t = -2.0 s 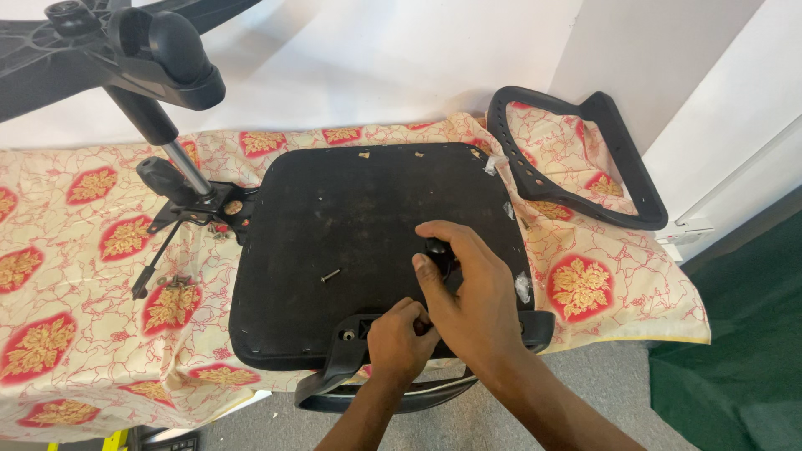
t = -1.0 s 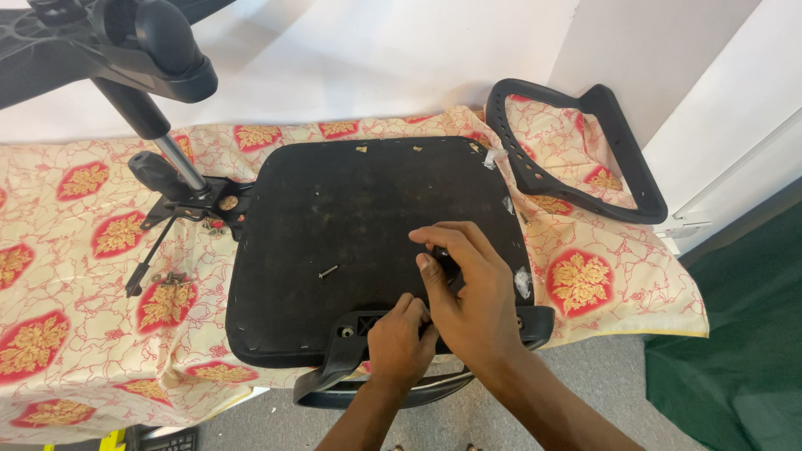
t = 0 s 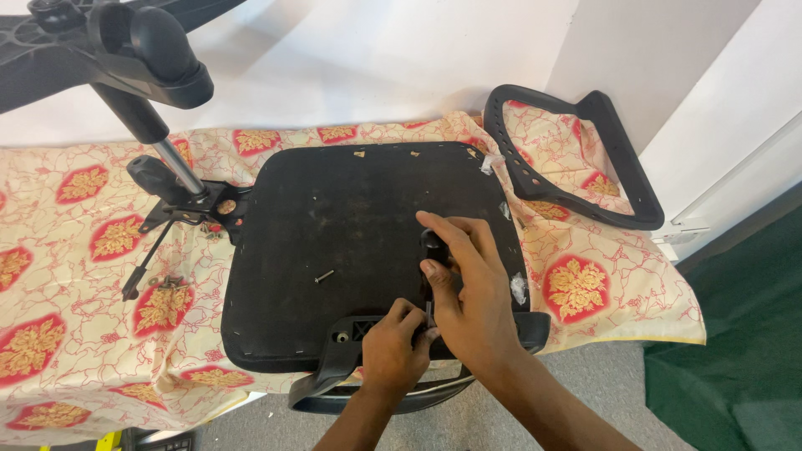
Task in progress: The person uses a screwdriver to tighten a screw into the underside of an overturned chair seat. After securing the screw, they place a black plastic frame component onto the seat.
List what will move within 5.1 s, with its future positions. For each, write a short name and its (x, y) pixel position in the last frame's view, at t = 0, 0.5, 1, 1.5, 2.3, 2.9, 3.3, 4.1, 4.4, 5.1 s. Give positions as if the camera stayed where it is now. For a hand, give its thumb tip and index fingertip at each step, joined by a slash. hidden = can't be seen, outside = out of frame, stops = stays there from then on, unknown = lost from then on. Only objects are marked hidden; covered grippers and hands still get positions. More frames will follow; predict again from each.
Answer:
black-handled screwdriver: (431, 269) (435, 266) (430, 269) (432, 269) (423, 266) (424, 272) (419, 270) (424, 270) (432, 265) (449, 274)
right hand: (426, 260)/(422, 218) (425, 259)/(421, 226) (415, 264)/(417, 230) (419, 266)/(417, 224) (406, 261)/(414, 223) (395, 272)/(412, 235) (401, 269)/(404, 231) (406, 270)/(404, 237) (424, 256)/(423, 218) (420, 247)/(426, 217)

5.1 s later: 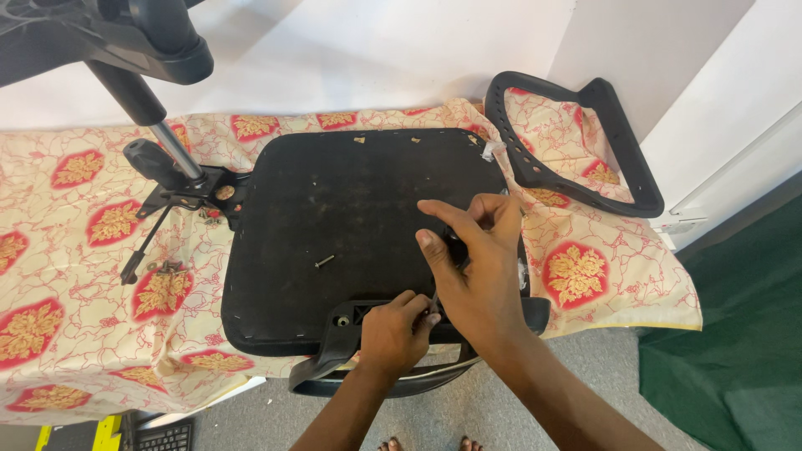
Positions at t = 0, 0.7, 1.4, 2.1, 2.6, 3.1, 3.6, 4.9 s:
black-handled screwdriver: (450, 261) (440, 257) (433, 258) (430, 255) (427, 255) (424, 252) (424, 256) (428, 264)
right hand: (421, 234)/(428, 204) (428, 232)/(438, 197) (432, 238)/(424, 203) (416, 251)/(421, 216) (420, 241)/(417, 205) (406, 250)/(409, 212) (416, 244)/(413, 211) (412, 251)/(411, 230)

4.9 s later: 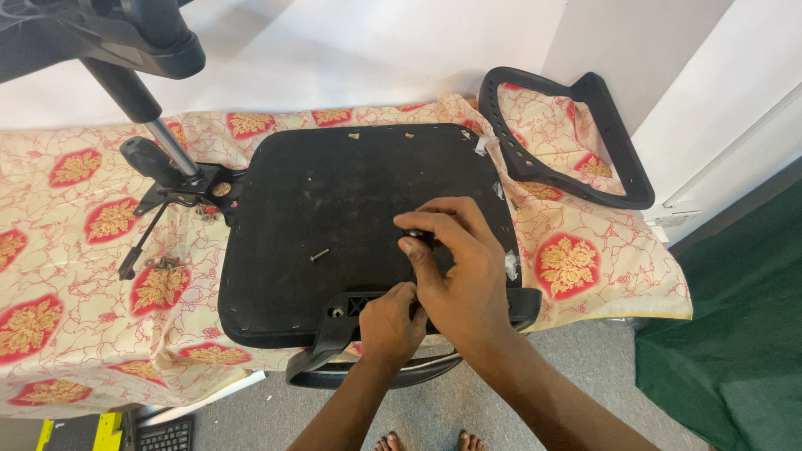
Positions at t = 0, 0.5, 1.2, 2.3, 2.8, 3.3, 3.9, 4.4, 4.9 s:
right hand: (403, 242)/(401, 221) (419, 228)/(420, 197) (412, 230)/(404, 200) (413, 231)/(410, 203) (407, 236)/(407, 204) (397, 246)/(413, 227) (399, 255)/(407, 230) (434, 240)/(420, 214) (425, 253)/(419, 220)

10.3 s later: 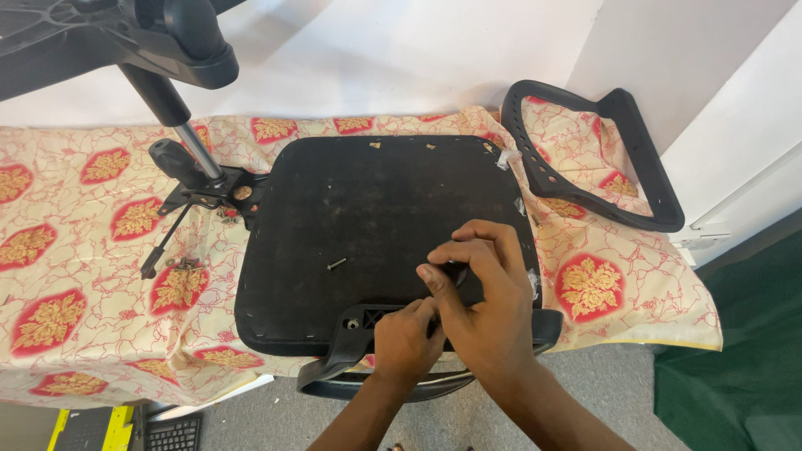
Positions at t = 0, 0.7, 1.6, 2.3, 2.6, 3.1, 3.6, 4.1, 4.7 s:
black-handled screwdriver: (447, 278) (461, 264) (478, 269) (500, 280) (516, 296) (509, 296) (548, 321) (514, 371) (473, 343)
small metal screw: hidden hidden hidden hidden hidden hidden (433, 315) (424, 291) (424, 290)
left hand: (447, 320)/(437, 314) (446, 321)/(434, 322) (447, 323)/(436, 322) (453, 328)/(441, 320) (456, 327)/(440, 320) (453, 325)/(438, 321) (445, 312)/(430, 325) (420, 278)/(422, 280) (424, 276)/(422, 299)
right hand: (425, 266)/(440, 252) (429, 264)/(438, 228) (430, 277)/(452, 244) (449, 270)/(459, 236) (443, 270)/(457, 238) (444, 272)/(448, 245) (556, 223)/(559, 199) (439, 301)/(443, 293) (426, 289)/(431, 294)

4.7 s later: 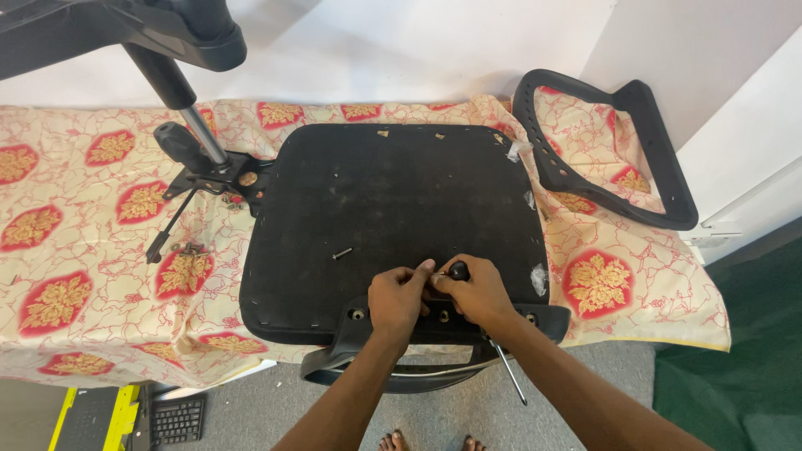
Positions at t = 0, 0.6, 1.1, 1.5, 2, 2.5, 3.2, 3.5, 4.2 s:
black-handled screwdriver: (490, 335) (509, 284) (503, 276) (475, 251) (479, 237) (461, 249) stops
black plastic loop armrest: (432, 341) (432, 341) (433, 341) (433, 338) (446, 364) (444, 359) (436, 303) (441, 291) (447, 235)
small metal screw: (431, 278) (476, 243) (511, 216) hidden hidden hidden hidden hidden hidden
left hand: (431, 264)/(429, 287) (467, 346)/(456, 302) (454, 353)/(463, 299) (461, 350)/(463, 305) (451, 363)/(454, 328) (437, 326)/(441, 291) (401, 239)/(396, 228) (375, 230)/(373, 233) (380, 197)/(373, 206)
right hand: (433, 277)/(438, 283) (504, 228)/(508, 235) (486, 243)/(496, 225) (468, 218)/(478, 209) (470, 220)/(484, 193) (466, 233)/(471, 206) (542, 199)/(495, 231) (522, 228)/(492, 242) (520, 237)/(518, 234)

